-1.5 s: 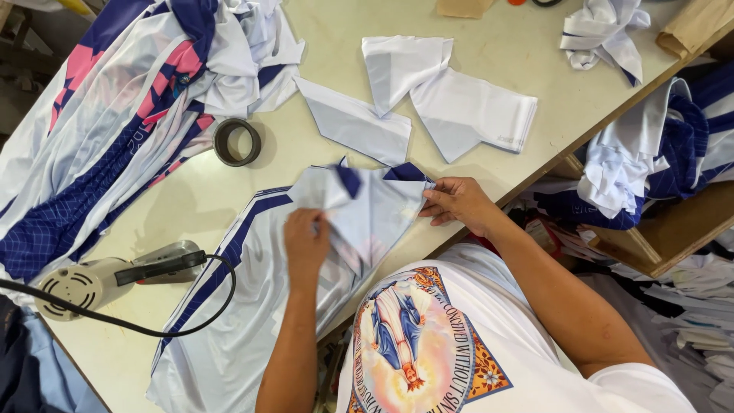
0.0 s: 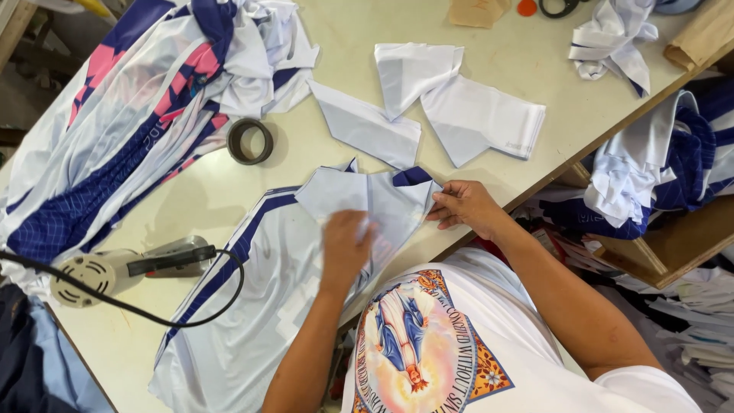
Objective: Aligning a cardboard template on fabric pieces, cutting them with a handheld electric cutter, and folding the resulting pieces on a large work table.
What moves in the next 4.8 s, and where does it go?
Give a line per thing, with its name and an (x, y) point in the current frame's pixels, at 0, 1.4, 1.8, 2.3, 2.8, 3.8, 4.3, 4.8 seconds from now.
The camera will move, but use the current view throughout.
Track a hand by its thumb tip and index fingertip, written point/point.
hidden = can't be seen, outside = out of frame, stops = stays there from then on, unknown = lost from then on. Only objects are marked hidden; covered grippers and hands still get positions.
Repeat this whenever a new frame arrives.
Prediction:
stack of long pale blue panels with navy stripe: (275, 281) (274, 278) (266, 293) (245, 316) (247, 311) (257, 285) (274, 254) (274, 254)
bunch of white fabric scraps: (614, 40) (614, 40) (614, 40) (614, 40) (614, 40) (614, 40) (598, 26) outside
left hand: (373, 224)/(367, 218) (385, 210)/(385, 208) (418, 222)/(406, 212) (331, 227)/(312, 227) (407, 234)/(393, 208) unknown
right hand: (432, 197)/(435, 201) (426, 200)/(434, 205) (430, 194)/(436, 205) (401, 208)/(403, 200) (377, 226)/(390, 190) (412, 190)/(433, 174) (580, 56)/(587, 46) outside

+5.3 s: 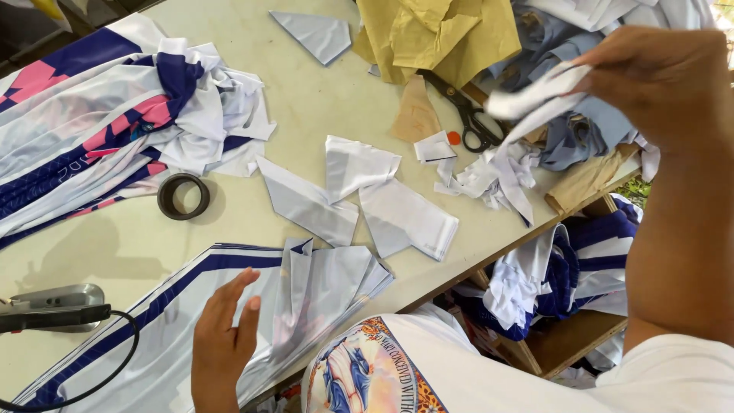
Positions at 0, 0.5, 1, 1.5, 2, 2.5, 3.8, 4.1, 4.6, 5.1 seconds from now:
small stack of pale blue fabric pieces: (317, 34) (317, 34) (317, 34) (317, 34) (317, 34) (317, 34) (329, 159) (293, 251) (311, 255) (339, 252)
long white fabric strip: hidden hidden (392, 167) (391, 176) (229, 178) (257, 274) (302, 261) (284, 274) (304, 297) (317, 297)
bunch of white fabric scraps: (539, 98) (390, 211) (460, 121) (431, 145) (493, 168) stops
left hand: (255, 301)/(254, 276) (383, 227)/(378, 189) (228, 207)/(232, 192) (373, 211)/(382, 214) (234, 173)/(255, 188) (84, 262)/(117, 268) (274, 283)/(273, 282) (274, 291)/(271, 287) (311, 325)/(305, 317) (313, 317)/(304, 301)
right hand: (574, 76)/(579, 57) (396, 208)/(389, 199) (478, 89)/(472, 83) (445, 141)/(445, 113) (477, 161)/(484, 145) (361, 272)/(370, 283) (330, 154)/(325, 165) (284, 260)/(290, 259) (307, 262)/(313, 255) (342, 263)/(346, 256)

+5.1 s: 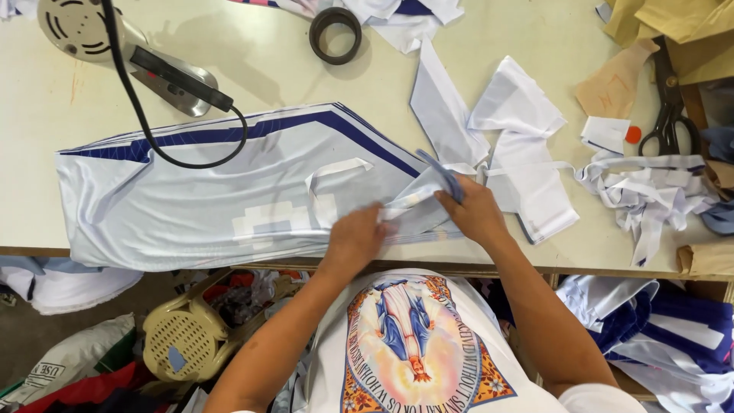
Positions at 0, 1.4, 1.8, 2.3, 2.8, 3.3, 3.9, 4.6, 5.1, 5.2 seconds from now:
small stack of pale blue fabric pieces: (442, 181) (384, 205) (319, 197) (372, 132) (306, 181) (306, 181) (307, 169) (320, 172) (326, 174) (328, 173)
long white fabric strip: (396, 210) (412, 163) (308, 221) (332, 169) (343, 164) (340, 167) (340, 173) (311, 190) (295, 186) (299, 190)
left hand: (385, 225)/(380, 207) (353, 213)/(366, 202) (294, 222)/(301, 215) (280, 188)/(284, 186) (275, 192)/(279, 191) (295, 191)/(278, 167) (316, 199)/(311, 173) (307, 204)/(320, 190) (297, 186)/(302, 211) (299, 189)/(302, 211)
right hand: (442, 193)/(445, 189) (377, 239)/(383, 242) (308, 221)/(313, 228) (364, 143)/(375, 154) (348, 168)/(351, 144) (363, 168)/(364, 165) (366, 174)/(365, 173) (299, 218)/(297, 219) (306, 182)/(308, 200) (299, 181)/(302, 191)

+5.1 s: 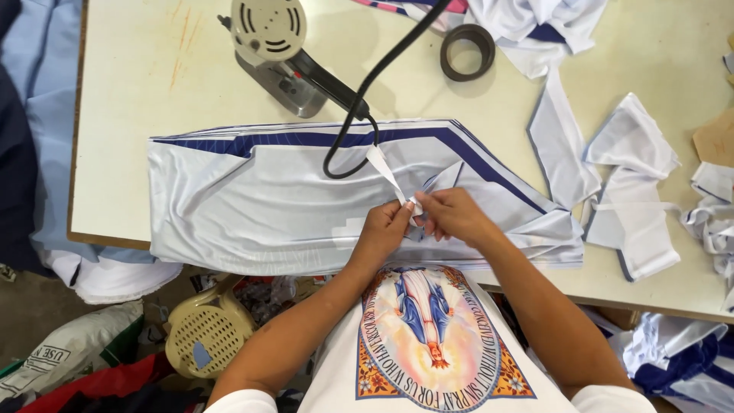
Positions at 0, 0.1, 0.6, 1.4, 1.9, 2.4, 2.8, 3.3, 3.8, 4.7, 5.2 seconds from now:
stack of long pale blue panels with navy stripe: (350, 201) (350, 201) (350, 201) (350, 201) (350, 201) (350, 201) (350, 201) (375, 224) (364, 253) (543, 143) (594, 110)
small stack of pale blue fabric pieces: (438, 189) (438, 188) (420, 196) (414, 201) (431, 208) (487, 173) (532, 120) stops
long white fabric strip: (401, 197) (403, 202) (407, 205) (413, 202) (427, 201) (483, 169) (527, 114) (527, 114) (527, 114) (527, 114) (441, 169)
left hand: (412, 199)/(414, 225) (410, 201)/(412, 224) (414, 215)/(414, 232) (403, 220)/(399, 209) (385, 243)/(371, 259) (459, 201)/(432, 211) (391, 200)/(389, 183) (330, 241)/(315, 182) (314, 275)/(314, 236) (515, 235)/(471, 202) (477, 169)/(463, 159)
right hand: (422, 195)/(418, 213) (414, 194)/(412, 204) (414, 218)/(403, 211) (458, 175)/(454, 187) (492, 126)/(490, 145) (607, 101)/(594, 119) (573, 189)/(578, 178) (453, 278)/(493, 216) (478, 296)/(487, 276) outside (592, 106)/(600, 96)

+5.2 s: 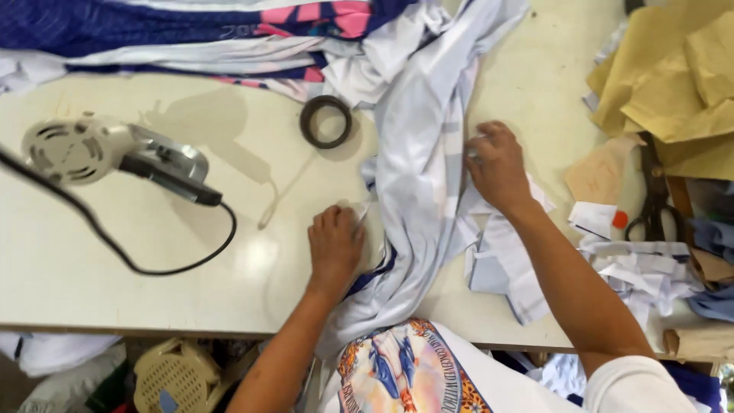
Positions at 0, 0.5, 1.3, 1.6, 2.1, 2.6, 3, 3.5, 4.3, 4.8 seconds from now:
long white fabric strip: (362, 213) (355, 218) (438, 198) (434, 194) (417, 189) (408, 179) (410, 175) (421, 187) (426, 192) (423, 211)
left hand: (360, 231)/(347, 221) (358, 244)/(349, 254) (447, 226)/(463, 209) (449, 218)/(443, 229) (418, 202)/(426, 210) (413, 186)/(421, 193) (414, 192)/(416, 168) (437, 208)/(428, 194) (411, 214)/(402, 228) (391, 214)/(395, 239)
right hand: (471, 157)/(476, 147) (468, 175)/(473, 165) (458, 231)/(451, 225) (459, 184)/(446, 164) (445, 201)/(440, 196) (426, 216)/(431, 203) (435, 195)/(431, 194) (447, 203)/(447, 215) (473, 188)/(467, 200) (486, 160)/(481, 180)

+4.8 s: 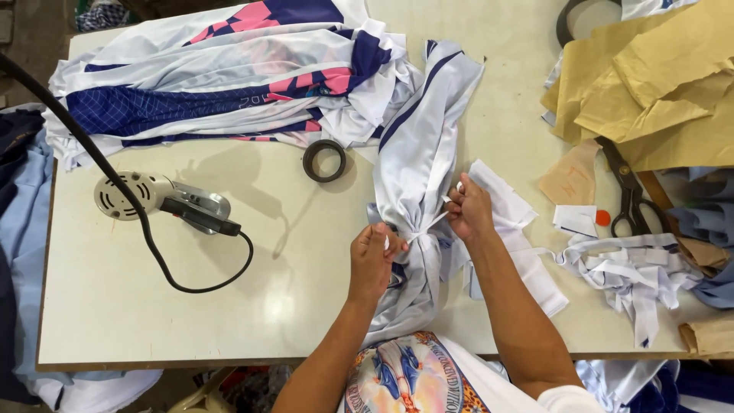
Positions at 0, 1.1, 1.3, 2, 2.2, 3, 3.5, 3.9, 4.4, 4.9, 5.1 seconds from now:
small stack of pale blue fabric pieces: (374, 213) (374, 213) (374, 213) hidden hidden hidden hidden hidden hidden hidden (364, 198)
long white fabric strip: (422, 229) (440, 213) (434, 213) (436, 213) (428, 215) (410, 210) (407, 218) (411, 221) (408, 221) (403, 229) (403, 230)
left hand: (380, 219)/(385, 241) (431, 225)/(427, 222) (428, 218)/(429, 221) (424, 224)/(428, 223) (426, 229)/(425, 228) (411, 227)/(403, 202) (404, 225)/(405, 204) (405, 223)/(405, 216) (410, 228)/(402, 234) (407, 243)/(382, 237) (419, 239)/(387, 220)
right hand: (464, 171)/(463, 188) (436, 202)/(436, 224) (438, 198)/(439, 218) (444, 208)/(459, 213) (426, 205)/(438, 200) (410, 213)/(417, 211) (413, 222)/(408, 218) (413, 224)/(411, 224) (410, 227)/(409, 226) (420, 222)/(427, 222) (404, 235)/(423, 236)

